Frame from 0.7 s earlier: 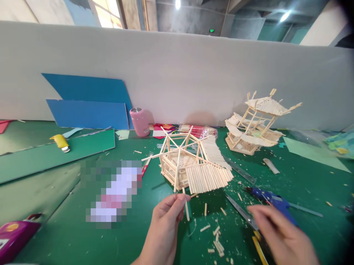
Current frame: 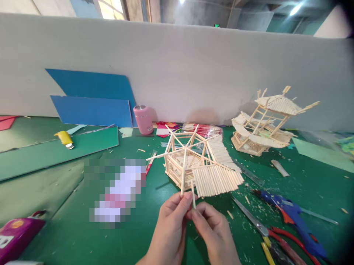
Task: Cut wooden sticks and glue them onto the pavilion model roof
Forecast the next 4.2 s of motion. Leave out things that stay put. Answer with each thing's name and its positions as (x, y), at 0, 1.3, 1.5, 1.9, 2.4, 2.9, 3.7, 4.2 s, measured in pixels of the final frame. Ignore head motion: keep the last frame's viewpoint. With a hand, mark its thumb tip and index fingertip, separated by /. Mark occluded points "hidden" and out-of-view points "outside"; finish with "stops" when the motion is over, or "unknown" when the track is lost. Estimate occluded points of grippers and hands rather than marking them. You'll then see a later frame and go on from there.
short wooden stick: (194, 195) (192, 186) (193, 186) (194, 185) stops
left hand: (196, 194)/(195, 204) (193, 182)/(196, 192) (193, 182)/(196, 191) (195, 181)/(193, 192) (194, 180)/(192, 191) (193, 179)/(192, 190) (193, 179)/(194, 189) (191, 178)/(192, 193)
right hand: (192, 211)/(190, 225) (191, 201)/(186, 208) (191, 202)/(186, 209) (193, 201)/(188, 210) (195, 199)/(190, 208) (199, 199)/(193, 203) (195, 196)/(190, 195) (214, 203)/(213, 212)

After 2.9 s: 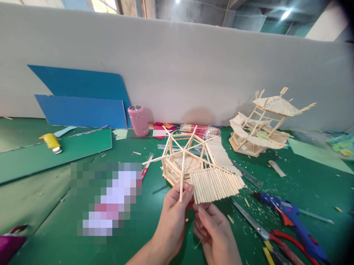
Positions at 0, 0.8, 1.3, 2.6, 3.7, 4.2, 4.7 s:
left hand: (193, 186)/(192, 198) (193, 185)/(194, 196) (191, 184)/(192, 201) (203, 200)/(205, 216) (199, 198)/(203, 212) (201, 194)/(201, 217) (202, 193)/(201, 203)
right hand: (200, 207)/(193, 212) (196, 204)/(189, 202) (217, 214)/(216, 223) (187, 171)/(190, 178) (226, 157)/(218, 154) (216, 217)/(214, 227) (201, 201)/(199, 215)

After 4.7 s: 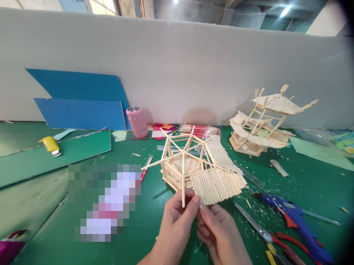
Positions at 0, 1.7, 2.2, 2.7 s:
left hand: (201, 195)/(200, 206) (195, 189)/(195, 204) (192, 185)/(191, 201) (193, 183)/(194, 200)

